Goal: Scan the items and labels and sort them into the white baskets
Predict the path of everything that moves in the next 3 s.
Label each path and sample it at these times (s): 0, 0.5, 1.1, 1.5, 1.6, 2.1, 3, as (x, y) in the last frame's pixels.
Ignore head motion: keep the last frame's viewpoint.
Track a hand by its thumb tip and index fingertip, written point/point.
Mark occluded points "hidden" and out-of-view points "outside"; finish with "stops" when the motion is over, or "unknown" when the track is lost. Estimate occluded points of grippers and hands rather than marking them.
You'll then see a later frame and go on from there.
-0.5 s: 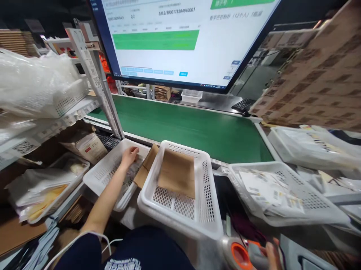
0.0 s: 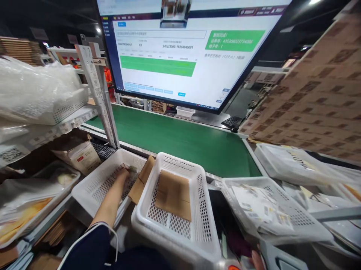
gray handheld barcode scanner: hidden (196, 229) (192, 216) (198, 221) (191, 213) (170, 189) (192, 206)
white printed shipping label: hidden (131, 175) (165, 199) (175, 222) stops
slim reddish cosmetic box: hidden hidden hidden hidden hidden (152, 167) (159, 180)

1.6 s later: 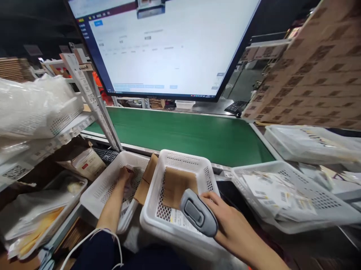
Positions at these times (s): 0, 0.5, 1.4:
gray handheld barcode scanner: (199, 212) (174, 189) (198, 206)
slim reddish cosmetic box: hidden (154, 168) (162, 181)
left hand: (135, 172)/(131, 169) (154, 180)/(151, 161) (154, 185)/(162, 190)
right hand: (215, 225)/(193, 203) (188, 201)/(176, 182) (209, 219)/(202, 212)

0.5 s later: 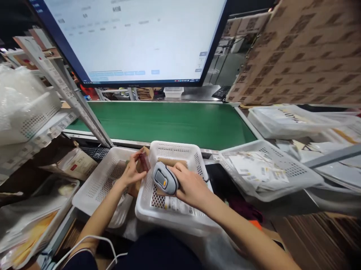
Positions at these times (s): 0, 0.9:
gray handheld barcode scanner: (165, 178) (187, 192)
slim reddish cosmetic box: (145, 160) (152, 172)
left hand: (146, 172)/(141, 153) (145, 177)/(153, 181)
right hand: (179, 188)/(166, 172) (197, 202)/(191, 197)

